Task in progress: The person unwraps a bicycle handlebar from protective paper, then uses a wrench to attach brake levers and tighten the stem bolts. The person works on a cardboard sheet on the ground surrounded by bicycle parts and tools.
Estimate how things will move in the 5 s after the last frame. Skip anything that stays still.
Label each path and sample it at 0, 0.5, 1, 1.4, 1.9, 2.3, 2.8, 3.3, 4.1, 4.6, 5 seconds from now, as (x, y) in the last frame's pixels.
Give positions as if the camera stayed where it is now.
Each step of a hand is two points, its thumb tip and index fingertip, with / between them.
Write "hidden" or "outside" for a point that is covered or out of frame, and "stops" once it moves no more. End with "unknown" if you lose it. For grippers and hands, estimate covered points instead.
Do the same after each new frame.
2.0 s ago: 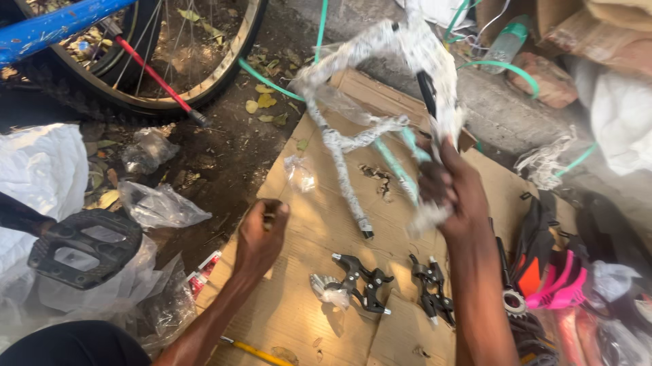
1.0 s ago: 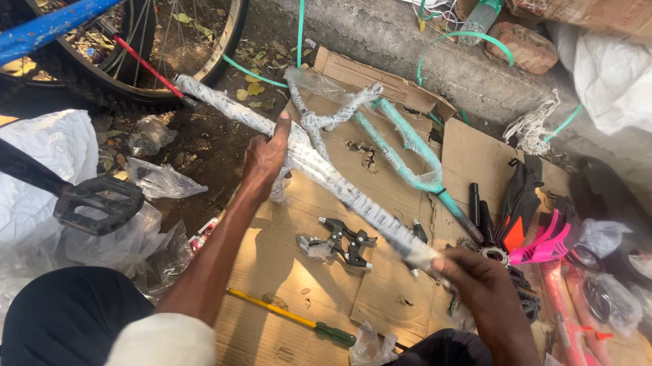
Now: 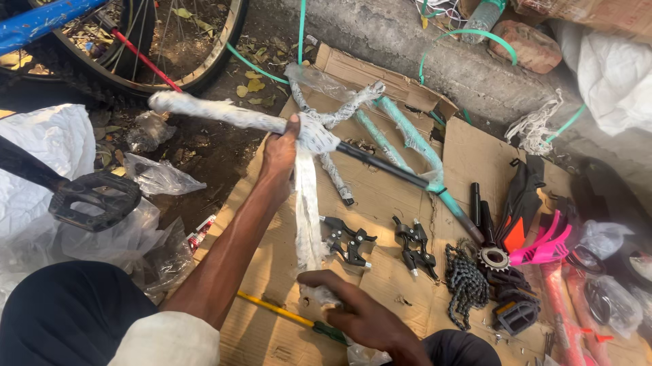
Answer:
black handlebar with stem: (306, 132) (297, 132) (274, 143) (261, 153) (264, 145) (265, 145) (261, 142) (275, 154) (252, 142) (278, 164) (287, 135)
printed white paper strip: (309, 213) (306, 220) (253, 211) (232, 211) (273, 215) (292, 220) (367, 256) (315, 214) (335, 324) (333, 303) (333, 303)
left hand: (295, 116)/(305, 133) (303, 153)/(290, 139) (274, 104)/(255, 112) (272, 95)/(253, 102) (267, 99)/(259, 108) (267, 98)/(256, 100) (258, 97)/(254, 109) (263, 106)/(260, 114) (243, 100)/(239, 106) (295, 136)/(285, 133) (301, 143)/(295, 134)
right hand: (329, 316)/(302, 281) (333, 213)/(327, 202) (290, 224)/(307, 179) (287, 231)/(269, 229) (336, 272)/(326, 277) (343, 314)/(354, 317) (445, 355)/(453, 345) (364, 234)/(392, 197) (389, 316)/(389, 330) (297, 212)/(318, 185) (326, 172)/(327, 160)

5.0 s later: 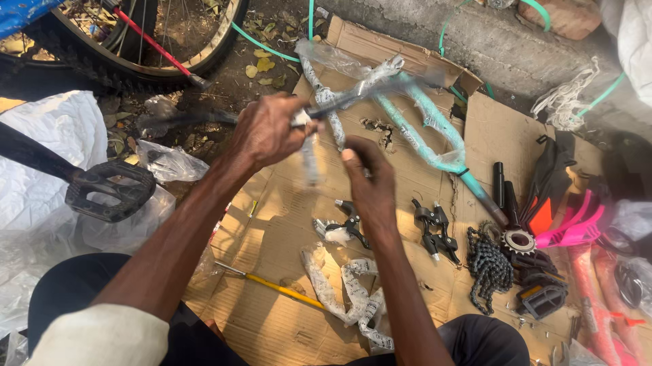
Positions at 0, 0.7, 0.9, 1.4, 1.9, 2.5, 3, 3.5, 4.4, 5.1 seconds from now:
black handlebar with stem: (301, 117) (278, 104) (277, 117) (291, 124) (280, 121) (282, 108) (290, 117) (287, 137) (280, 137) (263, 116)
printed white paper strip: (309, 153) (339, 98) (342, 136) (355, 147) (353, 132) (355, 108) (361, 129) (354, 171) (348, 174) (341, 119)
clear plastic wrap: hidden (375, 127) (391, 119) (454, 86) (447, 139) (462, 83) (426, 78) (361, 101) hidden (322, 259)
left hand: (316, 126)/(309, 115) (300, 72)/(295, 89) (301, 99)/(298, 105) (315, 109)/(316, 111) (304, 112)/(309, 102) (304, 90)/(309, 86) (316, 101)/(321, 100) (314, 126)/(322, 121) (307, 128)/(317, 124) (285, 86)/(286, 100)
right hand: (343, 156)/(343, 142) (331, 177)/(330, 169) (343, 156)/(343, 159) (468, 63)/(452, 65) (459, 111)/(448, 107) (471, 120)/(458, 107) (438, 105)/(426, 108) (377, 104)/(377, 104) (346, 149)/(340, 154) (317, 267)/(320, 268)

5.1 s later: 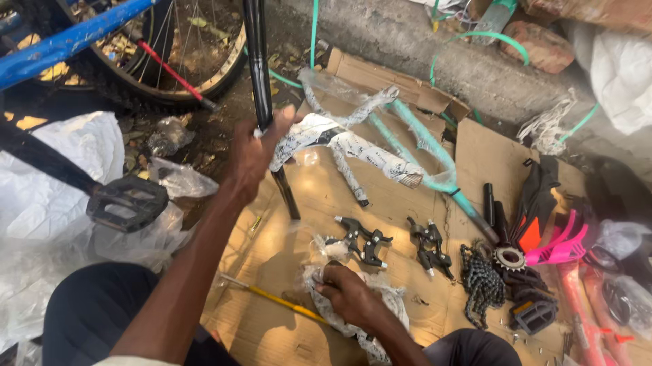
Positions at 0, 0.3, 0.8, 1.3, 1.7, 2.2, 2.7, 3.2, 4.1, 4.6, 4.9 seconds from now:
black handlebar with stem: (269, 137) (268, 133) (275, 141) (287, 142) (270, 135) (255, 135) (248, 131) (264, 140) (284, 137) (279, 137) (278, 138)
printed white paper strip: (341, 140) (340, 142) (323, 177) (339, 176) (333, 159) (329, 133) (326, 120) (335, 132) (355, 128) (377, 135) (391, 143)
left hand: (290, 111)/(290, 122) (287, 80)/(286, 106) (299, 83)/(289, 112) (315, 86)/(307, 110) (280, 77)/(280, 100) (247, 97)/(245, 101) (239, 81)/(243, 105) (282, 111)/(280, 119) (296, 101)/(289, 113) (286, 106)/(279, 112) (292, 104)/(286, 110)
right hand: (316, 282)/(319, 283) (329, 283)/(329, 271) (364, 246)/(358, 228) (396, 242)/(390, 240) (410, 227)/(407, 231) (390, 169)/(391, 178) (359, 157)/(365, 153) (431, 149)/(429, 154) (404, 163)/(434, 154) (389, 179)/(393, 180) (448, 149)/(458, 133)

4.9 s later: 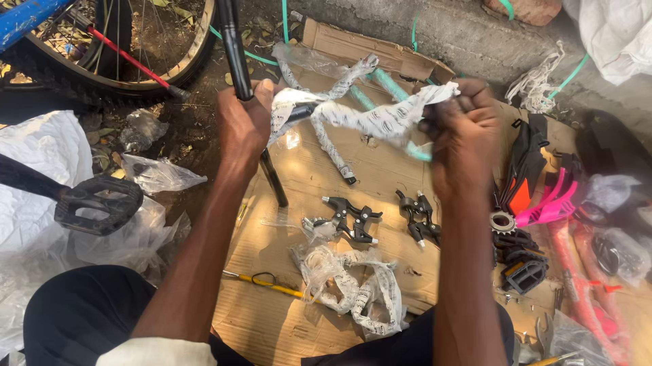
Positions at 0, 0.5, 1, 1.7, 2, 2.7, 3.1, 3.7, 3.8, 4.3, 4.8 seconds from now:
black handlebar with stem: (255, 122) (252, 119) (278, 129) (284, 146) (248, 92) (251, 115) (282, 130) (281, 113) (285, 112) (282, 106) (294, 109)
printed white paper strip: (362, 290) (362, 290) (362, 290) (362, 290) (362, 290) (362, 290) (362, 290) (362, 290) (337, 298) (308, 282) (101, 248)
printed white paper strip: (372, 117) (361, 95) (349, 91) (364, 123) (345, 127) (338, 135) (309, 151) (363, 270) (345, 285) (305, 255) (103, 244)
clear plastic wrap: (321, 266) (321, 266) (321, 266) (321, 266) (321, 266) (321, 266) (321, 266) (321, 266) (321, 266) (286, 247) hidden
left hand: (265, 84)/(259, 91) (266, 83)/(262, 88) (304, 102)/(297, 130) (305, 150)/(312, 129) (273, 85)/(268, 74) (247, 73)/(254, 59) (289, 88)/(297, 77) (304, 66)/(281, 68) (311, 66)/(291, 84) (306, 54)/(301, 87) (324, 62)/(322, 87)
right hand: (431, 118)/(439, 100) (390, 135)/(394, 126) (390, 91)/(386, 74) (420, 108)/(420, 107) (412, 137)/(410, 136) (450, 174)/(450, 170) (356, 139)/(350, 128) (371, 242)/(388, 218) (339, 274)/(362, 234) (303, 266)/(306, 236) (161, 220)/(163, 184)

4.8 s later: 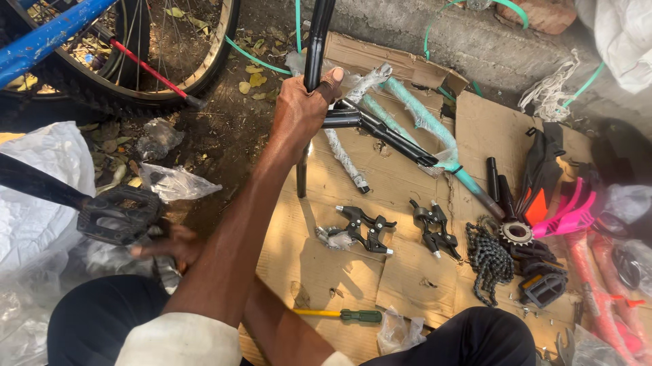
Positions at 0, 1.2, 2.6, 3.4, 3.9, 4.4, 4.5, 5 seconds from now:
black handlebar with stem: (310, 119) (337, 138) (234, 195) (280, 181) (282, 194) (286, 189) (289, 186) (289, 192)
printed white paper strip: (122, 259) (186, 245) stops
printed white paper strip: (122, 254) (207, 224) stops
metal socket wrench: hidden hidden hidden (435, 216) (313, 195) (307, 185) (310, 190) (307, 205)
left hand: (341, 72)/(338, 96) (245, 115)/(254, 114) (223, 165)/(229, 170) (266, 148)/(281, 169) (274, 166)/(291, 177) (275, 158)/(286, 171) (273, 161)/(287, 169) (275, 161)/(290, 174)
right hand: (178, 229)/(180, 194) (418, 180)/(418, 164) outside (433, 255)/(434, 238) (330, 212)/(331, 209) (327, 191)/(334, 189) (331, 203)/(332, 200) (311, 220)/(312, 217)

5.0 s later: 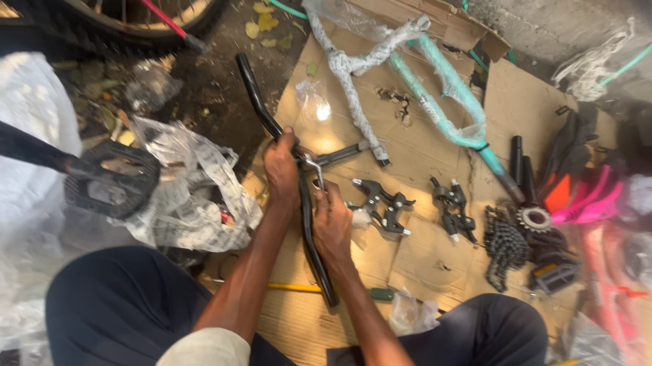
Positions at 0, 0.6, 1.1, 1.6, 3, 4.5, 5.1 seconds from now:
black handlebar with stem: (300, 160) (299, 157) (295, 154) (302, 158) (303, 159) (346, 124) (283, 150)
metal socket wrench: (318, 175) (325, 154) (314, 154) (322, 177) (345, 219) (352, 240) hidden
left hand: (286, 123)/(301, 139) (292, 123)/(304, 141) (288, 122)/(301, 138) (295, 127)/(304, 142) (295, 123)/(302, 136) (332, 102)/(342, 137) (272, 107)/(287, 129)
right hand: (321, 191)/(321, 187) (353, 139)/(363, 150) (343, 136)/(351, 143) (326, 196)/(328, 192) (335, 237)/(355, 212) (409, 201)/(425, 195) (308, 148)/(296, 155)

